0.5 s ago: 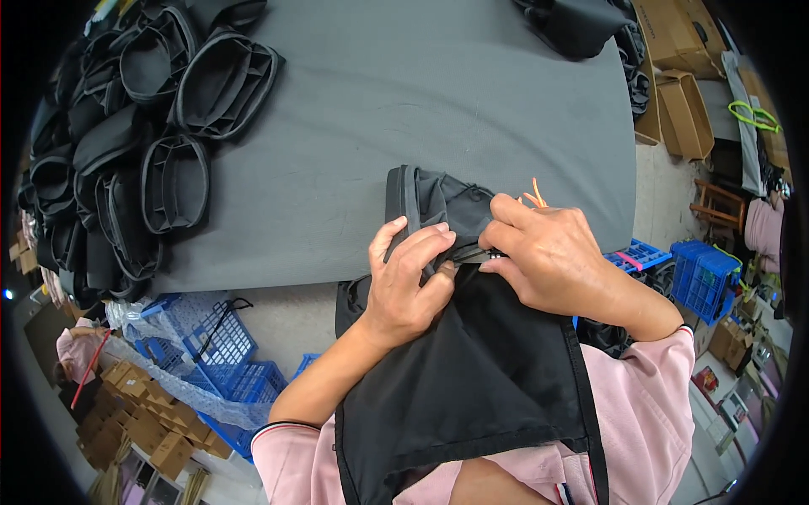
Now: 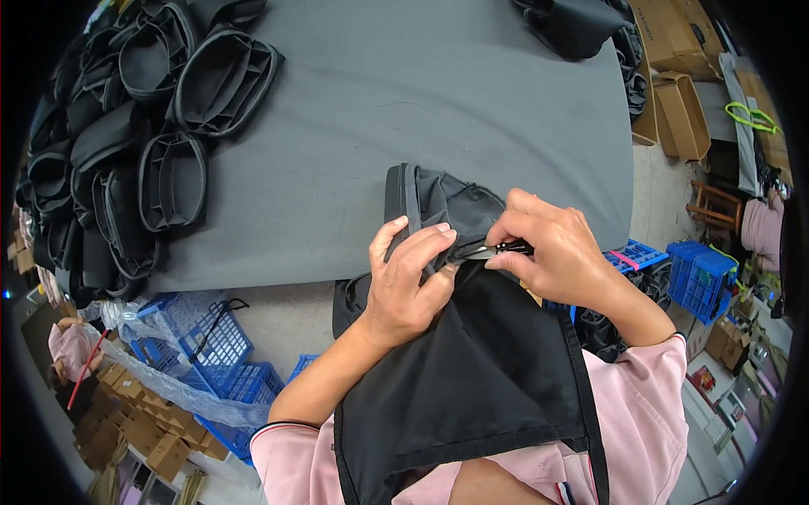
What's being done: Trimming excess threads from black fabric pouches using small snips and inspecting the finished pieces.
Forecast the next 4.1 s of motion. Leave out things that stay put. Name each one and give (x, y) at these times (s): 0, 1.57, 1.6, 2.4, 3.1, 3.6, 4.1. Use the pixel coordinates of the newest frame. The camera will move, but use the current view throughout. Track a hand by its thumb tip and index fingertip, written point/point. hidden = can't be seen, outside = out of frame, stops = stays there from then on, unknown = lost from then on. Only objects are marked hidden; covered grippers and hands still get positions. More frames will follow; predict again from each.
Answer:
black fabric pouch with gray trim: (442, 215) (393, 218) (390, 220) (386, 250) (412, 239) (417, 222) (419, 226)
small black thread snips: (496, 250) (480, 166) (481, 168) (415, 169) (381, 137) (477, 196) (472, 198)
left hand: (453, 267)/(441, 278) (379, 241)/(372, 221) (375, 241)/(367, 222) (413, 310)/(403, 287) (439, 254)/(441, 212) (449, 235)/(446, 200) (451, 238)/(437, 214)
right hand: (497, 260)/(507, 244) (444, 160)/(443, 149) (448, 169)/(444, 154) (393, 169)/(395, 188) (370, 142)/(367, 153) (476, 207)/(477, 182) (484, 208)/(478, 185)

